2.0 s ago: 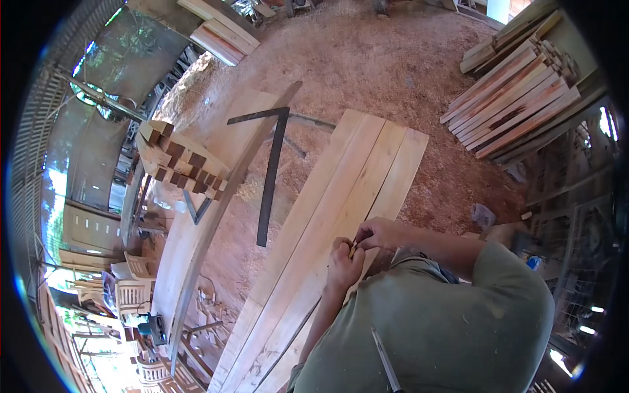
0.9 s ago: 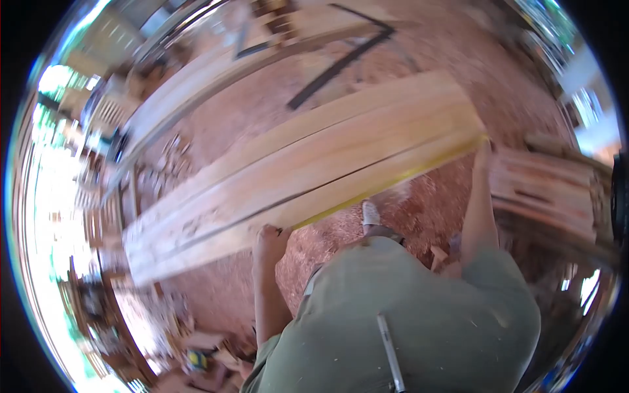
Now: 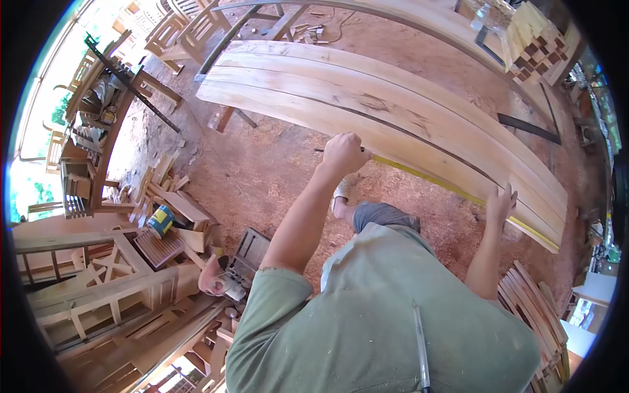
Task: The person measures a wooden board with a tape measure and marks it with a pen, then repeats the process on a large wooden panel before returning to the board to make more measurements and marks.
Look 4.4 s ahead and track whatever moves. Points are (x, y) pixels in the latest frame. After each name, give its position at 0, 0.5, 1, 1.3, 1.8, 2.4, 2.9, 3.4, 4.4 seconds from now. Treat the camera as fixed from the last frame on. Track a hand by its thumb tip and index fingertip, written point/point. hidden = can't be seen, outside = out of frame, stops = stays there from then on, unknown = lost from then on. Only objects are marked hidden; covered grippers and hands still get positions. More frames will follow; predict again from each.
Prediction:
yellow tape measure: (362, 150) (253, 103) (222, 96) (208, 93) (202, 91) (210, 94) stops
pen with black cap: (421, 349) (421, 349) (421, 349) (137, 131) (234, 119) (301, 119) (301, 117) (303, 116) (307, 114)
left hand: (372, 156)/(354, 151) (265, 107)/(251, 107) (231, 100)/(223, 99) (214, 95)/(209, 94) (208, 93)/(203, 91) stops
right hand: (494, 185)/(511, 182) (444, 129)/(464, 142) (210, 103)/(196, 95) (151, 126)/(144, 134) (149, 103)/(156, 104) (283, 111)/(282, 118) (290, 108)/(287, 111) (291, 108)/(288, 111) (298, 105)/(293, 107)

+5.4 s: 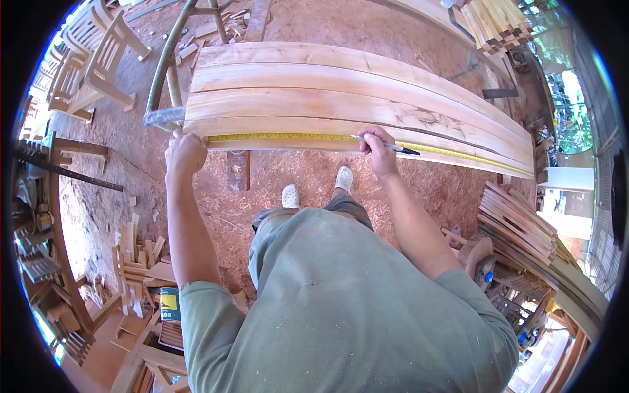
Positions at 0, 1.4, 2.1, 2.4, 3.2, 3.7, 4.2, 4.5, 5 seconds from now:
pen with black cap: (387, 145) (384, 148) (385, 148) (385, 148) (380, 150) (380, 147) (375, 149) (378, 158) (366, 165)
right hand: (368, 135)/(360, 136) (363, 138)/(358, 138) (363, 137)/(358, 137) (363, 138)/(358, 138) (358, 138)/(350, 136) (358, 137)/(351, 136) (349, 136)/(346, 137) (367, 135)/(368, 128) (363, 148)/(364, 137)

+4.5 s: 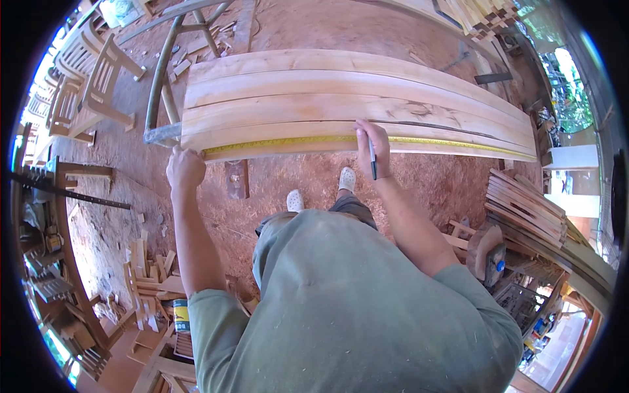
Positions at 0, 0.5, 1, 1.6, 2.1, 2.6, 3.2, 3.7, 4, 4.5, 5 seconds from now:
yellow tape measure: (201, 153) (205, 154) (216, 153) (216, 153) (217, 149) (210, 149) (205, 151) (214, 151) (221, 148) (217, 148) (208, 148)
pen with black cap: (371, 154) (361, 163) (362, 163) (405, 155) (393, 152) stops
right hand: (358, 133)/(358, 126) (356, 146)/(356, 135) (356, 149)/(357, 137) (398, 141)/(402, 131) (388, 140)/(395, 135) (390, 139)/(393, 133) (389, 138)/(392, 132) (393, 139)/(396, 134) (392, 139)/(396, 134) (391, 139)/(394, 134) (389, 137)/(391, 132)

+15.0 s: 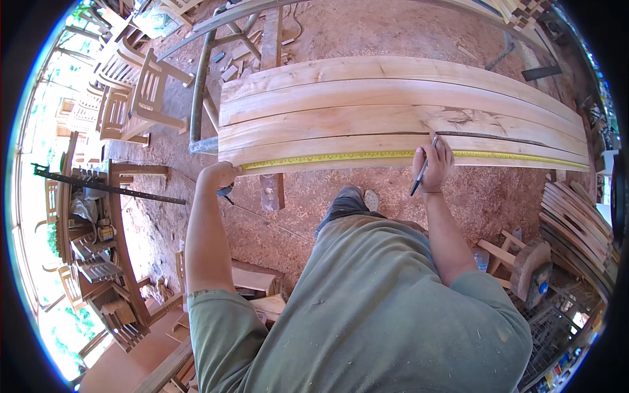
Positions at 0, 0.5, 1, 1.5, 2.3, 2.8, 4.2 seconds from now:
yellow tape measure: (235, 172) (235, 173) (235, 173) (234, 177) (233, 178) (233, 178) (301, 216)
pen with black cap: (424, 166) (423, 166) (415, 165) (393, 167) (393, 169) (394, 168) (487, 185)
left hand: (241, 167)/(229, 171) (241, 168)/(230, 173) (241, 170)/(231, 174) (240, 170)/(232, 172) (241, 168)/(233, 172) (239, 168)/(232, 171) (307, 215)/(294, 219)
right hand: (422, 149)/(424, 146) (422, 149)/(424, 146) (392, 151)/(387, 145) (369, 163)/(372, 162) (369, 163)/(372, 162) (369, 162)/(373, 162) (485, 170)/(474, 165)

